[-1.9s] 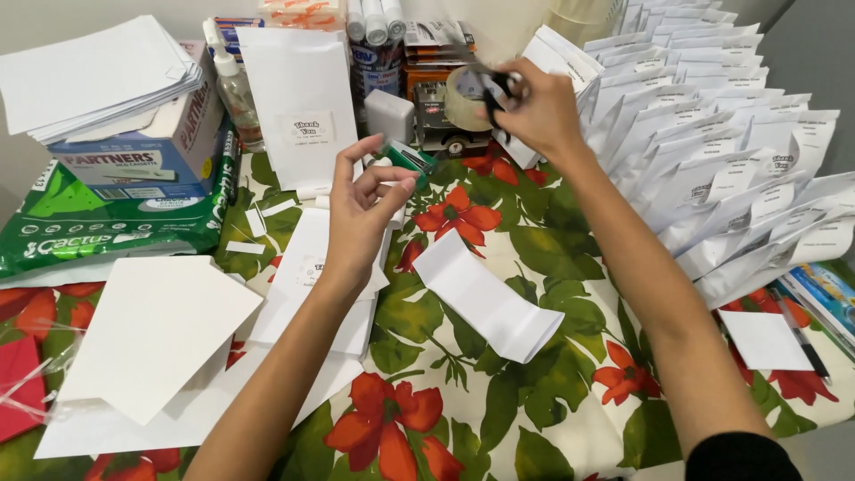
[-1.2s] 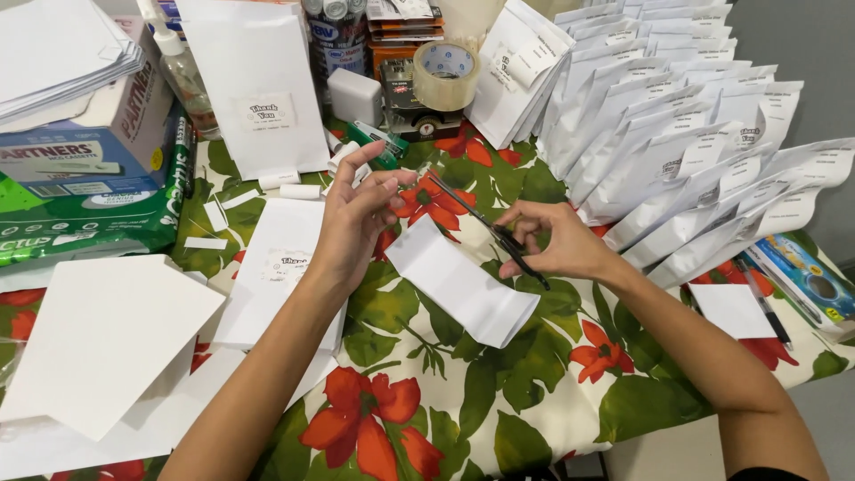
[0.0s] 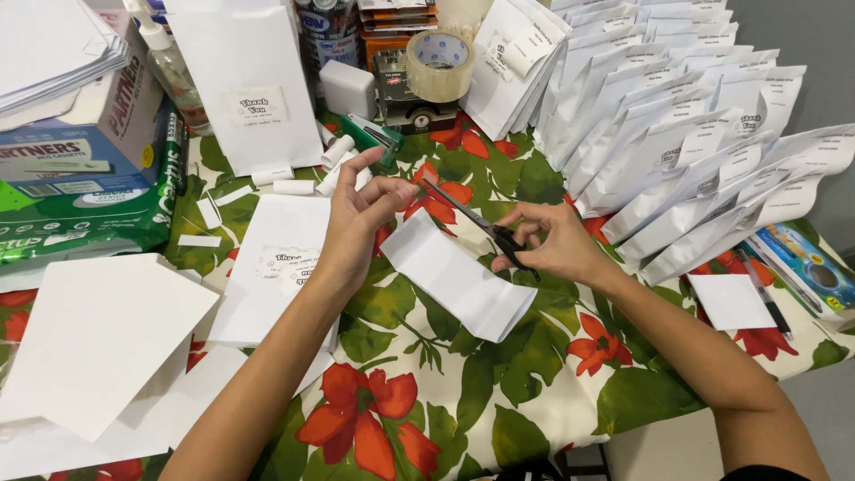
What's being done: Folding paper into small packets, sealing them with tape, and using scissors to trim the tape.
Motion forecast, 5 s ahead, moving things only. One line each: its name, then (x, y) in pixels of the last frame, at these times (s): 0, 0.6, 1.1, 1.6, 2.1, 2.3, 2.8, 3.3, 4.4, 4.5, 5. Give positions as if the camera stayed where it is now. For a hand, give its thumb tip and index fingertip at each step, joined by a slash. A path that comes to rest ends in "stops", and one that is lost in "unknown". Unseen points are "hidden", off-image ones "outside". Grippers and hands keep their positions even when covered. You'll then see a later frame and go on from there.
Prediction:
black-handled scissors: (484, 226) (484, 236) (480, 247) (478, 258) (479, 243) (483, 244) (497, 245) (494, 244) (497, 246) (497, 248) (501, 258)
strip of clear tape: (406, 168) (410, 181) (417, 194) (417, 196) (420, 188) (425, 212) (403, 249) (412, 261) (414, 269) stops
left hand: (409, 195)/(383, 153) (413, 195)/(358, 144) (423, 219)/(363, 140) (419, 218)/(367, 134) (416, 213)/(370, 121) (427, 235)/(394, 151) (396, 263)/(379, 195) (405, 272)/(392, 206) (404, 275)/(418, 231) (402, 275)/(419, 232) (402, 276)/(424, 244)
right hand: (494, 270)/(497, 235) (514, 266)/(503, 233) (516, 268)/(502, 241) (500, 293)/(498, 255) (498, 279)/(499, 237) (500, 285)/(497, 236) (508, 285)/(509, 236) (515, 277)/(510, 235) (509, 296)/(503, 246) (510, 298)/(501, 248) (513, 308)/(500, 260)

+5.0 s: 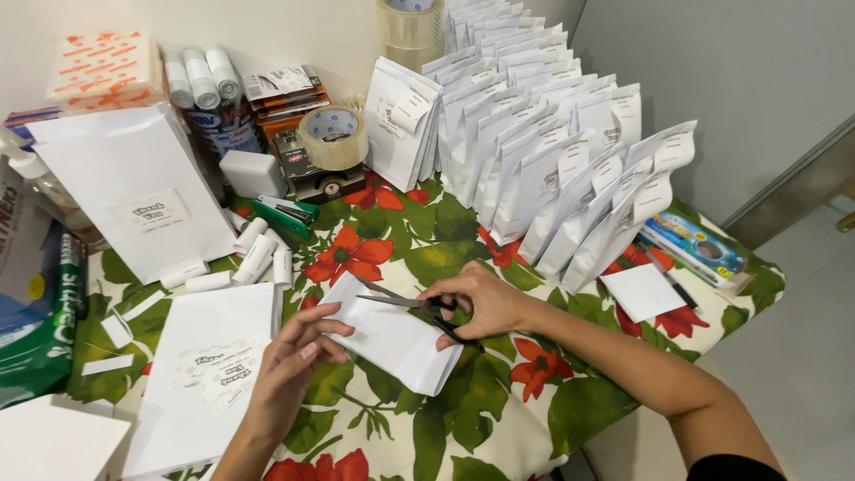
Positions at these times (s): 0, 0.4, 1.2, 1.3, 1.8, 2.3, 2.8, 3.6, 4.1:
black-handled scissors: (417, 303) (418, 314) (416, 321) (419, 323) (416, 326) (425, 307) (403, 351) (419, 261) (395, 286)
strip of clear tape: (329, 341) (328, 340) (328, 339) (328, 339) (329, 342) (325, 338) (330, 337) (301, 325) (331, 340)
left hand: (315, 348)/(337, 309) (317, 348)/(344, 312) (305, 352)/(348, 308) (304, 351)/(351, 309) (306, 353)/(356, 313) (304, 347)/(304, 279) (335, 343)/(266, 276) (283, 331)/(239, 278) (307, 340)/(272, 276)
right hand: (438, 349)/(418, 305) (442, 356)/(426, 316) (449, 361)/(425, 314) (448, 362)/(425, 316) (445, 362)/(427, 325) (444, 337)/(437, 303) (457, 349)/(424, 326) (445, 291)/(438, 274) (351, 347)/(345, 337)

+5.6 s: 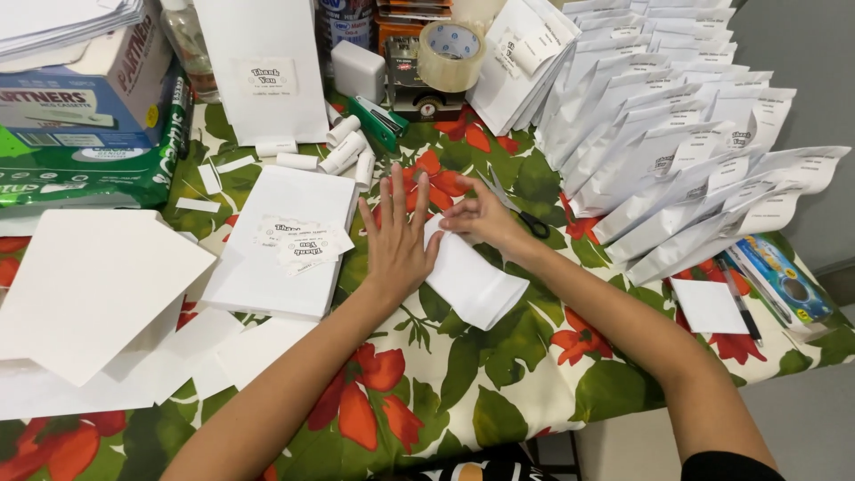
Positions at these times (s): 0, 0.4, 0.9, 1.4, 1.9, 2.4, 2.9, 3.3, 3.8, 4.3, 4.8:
folded white paper packet: (465, 274) (468, 259) (468, 257) (462, 252) (466, 253) (474, 256) (477, 255) (476, 258) (466, 251) (478, 235) (489, 227)
strip of clear tape: (446, 218) (470, 202) (494, 180) (477, 207) (472, 209) (472, 209) hidden hidden hidden hidden hidden
left hand: (440, 233)/(425, 176) (456, 222)/(382, 158) (460, 227)/(425, 178) (456, 223)/(425, 175) (458, 223)/(433, 174) (467, 223)/(440, 168) (472, 224)/(438, 159) (478, 226)/(442, 150) (462, 220)/(420, 153) (437, 195)/(410, 148) (435, 199)/(411, 145)
right hand: (443, 227)/(455, 178) (466, 211)/(482, 163) (508, 173)/(500, 165) (481, 206)/(479, 207) (478, 209)/(478, 210) (474, 212)/(479, 210) (483, 198)/(482, 209) (485, 212)/(464, 212) (472, 212)/(473, 200) (481, 203)/(472, 192) (495, 189)/(490, 183)

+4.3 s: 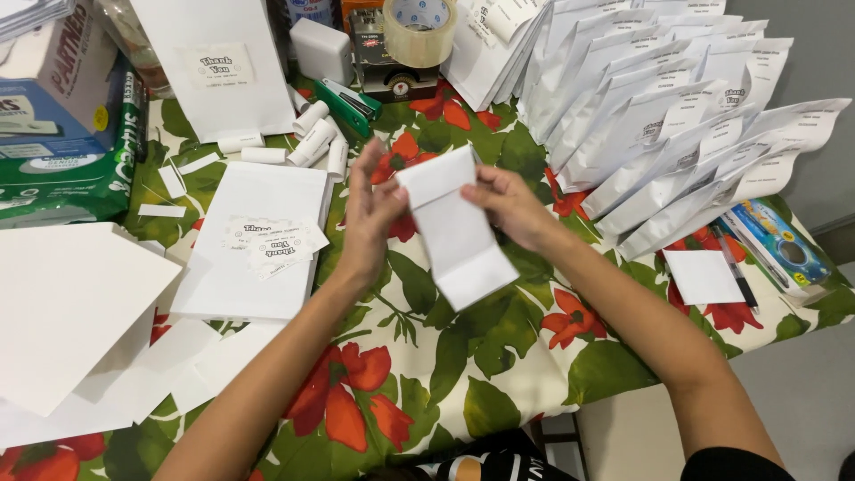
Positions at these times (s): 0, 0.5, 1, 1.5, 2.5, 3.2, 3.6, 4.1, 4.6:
folded white paper packet: (454, 227) (468, 217) (458, 221) (458, 221) (462, 228) (459, 248) (456, 250) (456, 246) (456, 238)
left hand: (407, 188)/(376, 138) (407, 191)/(376, 134) (412, 192)/(373, 140) (414, 195)/(373, 150) (421, 193)/(384, 146) (414, 202)/(425, 172) (412, 193)/(438, 177) (404, 186)/(439, 175) (422, 198)/(387, 156)
right hand: (457, 191)/(448, 180) (472, 175)/(467, 168) (473, 180)/(472, 178) (476, 180)/(475, 180) (486, 188)/(482, 179) (469, 197)/(455, 182) (467, 202)/(452, 182) (469, 200)/(454, 181) (463, 190)/(453, 181)

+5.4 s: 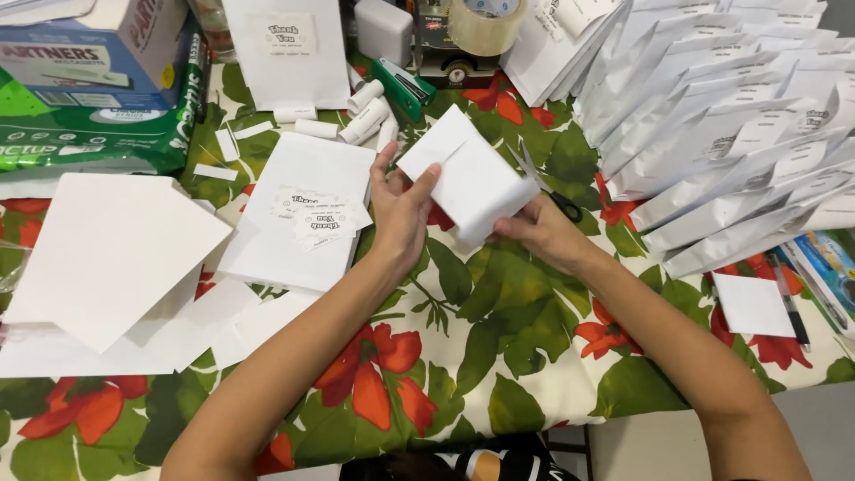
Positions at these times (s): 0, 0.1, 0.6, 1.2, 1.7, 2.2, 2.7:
folded white paper packet: (468, 174) (469, 171) (487, 158) (458, 177) (470, 182) (479, 202) (465, 179)
left hand: (438, 166)/(392, 144) (442, 170)/(393, 143) (483, 199)/(422, 145) (505, 190)/(441, 155) (505, 206)/(463, 173) (501, 229)/(483, 191) (502, 202)/(455, 169)
right hand: (488, 223)/(477, 198) (498, 200)/(482, 188) (501, 194)/(504, 186) (510, 191)/(503, 193) (547, 175)/(519, 189) (525, 203)/(526, 195) (530, 188)/(535, 185)

